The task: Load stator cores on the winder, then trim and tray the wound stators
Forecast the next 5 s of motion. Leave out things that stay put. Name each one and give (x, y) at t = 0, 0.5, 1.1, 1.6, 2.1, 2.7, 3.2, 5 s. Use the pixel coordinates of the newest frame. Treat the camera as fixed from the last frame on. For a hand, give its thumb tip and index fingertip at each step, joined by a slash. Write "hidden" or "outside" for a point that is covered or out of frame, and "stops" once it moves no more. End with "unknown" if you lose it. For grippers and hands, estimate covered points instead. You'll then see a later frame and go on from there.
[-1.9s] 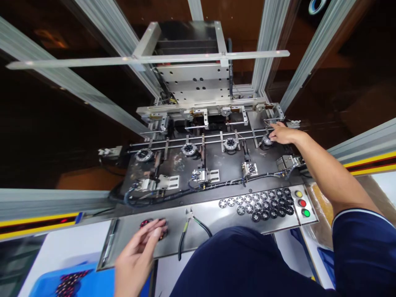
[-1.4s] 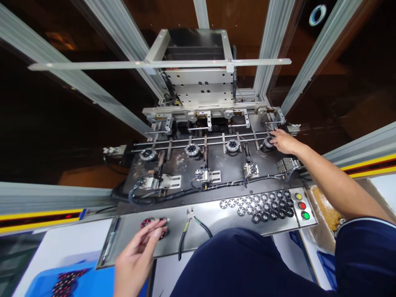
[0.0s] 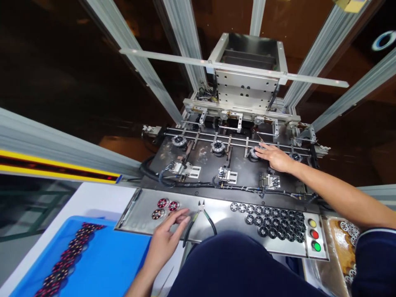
left hand: (188, 219)/(188, 211) (184, 221)/(187, 213) (162, 152)/(167, 143) (176, 148)/(179, 136) (153, 207)/(138, 201) (161, 208)/(148, 201) (165, 209)/(151, 201) (166, 205)/(155, 199)
right hand: (271, 159)/(255, 155) (234, 152)/(219, 145) (229, 146)/(211, 134) (282, 211)/(280, 197) (307, 254)/(319, 240) (305, 255)/(318, 248) (307, 248)/(320, 240) unknown

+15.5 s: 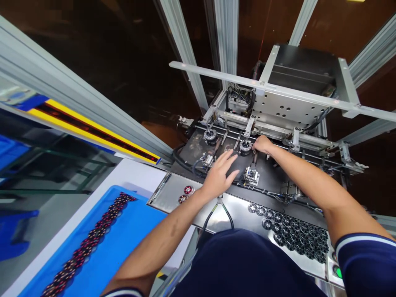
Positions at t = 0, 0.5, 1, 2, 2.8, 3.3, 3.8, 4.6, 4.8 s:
left hand: (236, 170)/(237, 156) (246, 159)/(248, 148) (241, 162)/(249, 148) (276, 172)/(286, 162) (273, 176)/(287, 162) (309, 180)/(319, 171) (305, 187)/(329, 176) stops
right hand: (248, 146)/(250, 143) (246, 141)/(248, 141) (259, 150)/(263, 148) (282, 149)/(283, 146) (284, 152)/(284, 151) (336, 173)/(338, 172) (325, 173)/(327, 170) (331, 171)/(330, 172) (330, 171)/(329, 171)

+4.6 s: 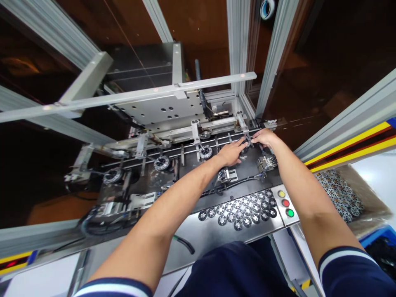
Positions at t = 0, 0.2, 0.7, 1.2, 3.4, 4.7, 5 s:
copper-wound stator: hidden hidden hidden hidden (100, 275) outside outside
left hand: (238, 162)/(247, 144) (238, 162)/(249, 144) (237, 162)/(249, 144) (249, 168)/(253, 159) (109, 274)/(61, 282) outside outside
right hand: (249, 139)/(251, 138) (249, 138)/(251, 139) (252, 132)/(255, 130) (298, 204)/(292, 199) (281, 233)/(291, 216) outside outside

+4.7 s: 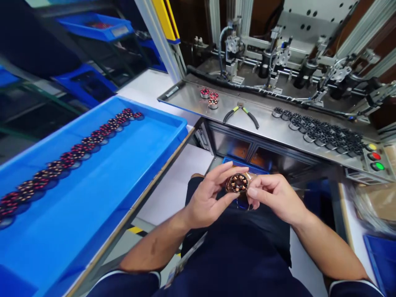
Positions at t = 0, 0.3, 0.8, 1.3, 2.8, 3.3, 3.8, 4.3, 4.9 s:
copper-wound stator: (238, 184) (243, 187) (250, 183) (262, 192) (253, 190) (253, 196) (253, 192) (251, 195) (246, 199)
left hand: (236, 196)/(232, 164) (252, 200)/(241, 156) (251, 197)/(244, 154) (254, 203)/(263, 172) (261, 205)/(260, 178) (259, 210)/(260, 187) (262, 207)/(262, 184) (255, 208)/(258, 185) (252, 214)/(255, 191)
right hand: (245, 192)/(250, 202) (256, 197)/(259, 205) (262, 214)/(268, 223) (272, 195)/(275, 202) (274, 200)/(275, 199) (273, 194)/(271, 199) (270, 203)/(271, 196) (265, 201)/(264, 207) (262, 205)/(260, 209)

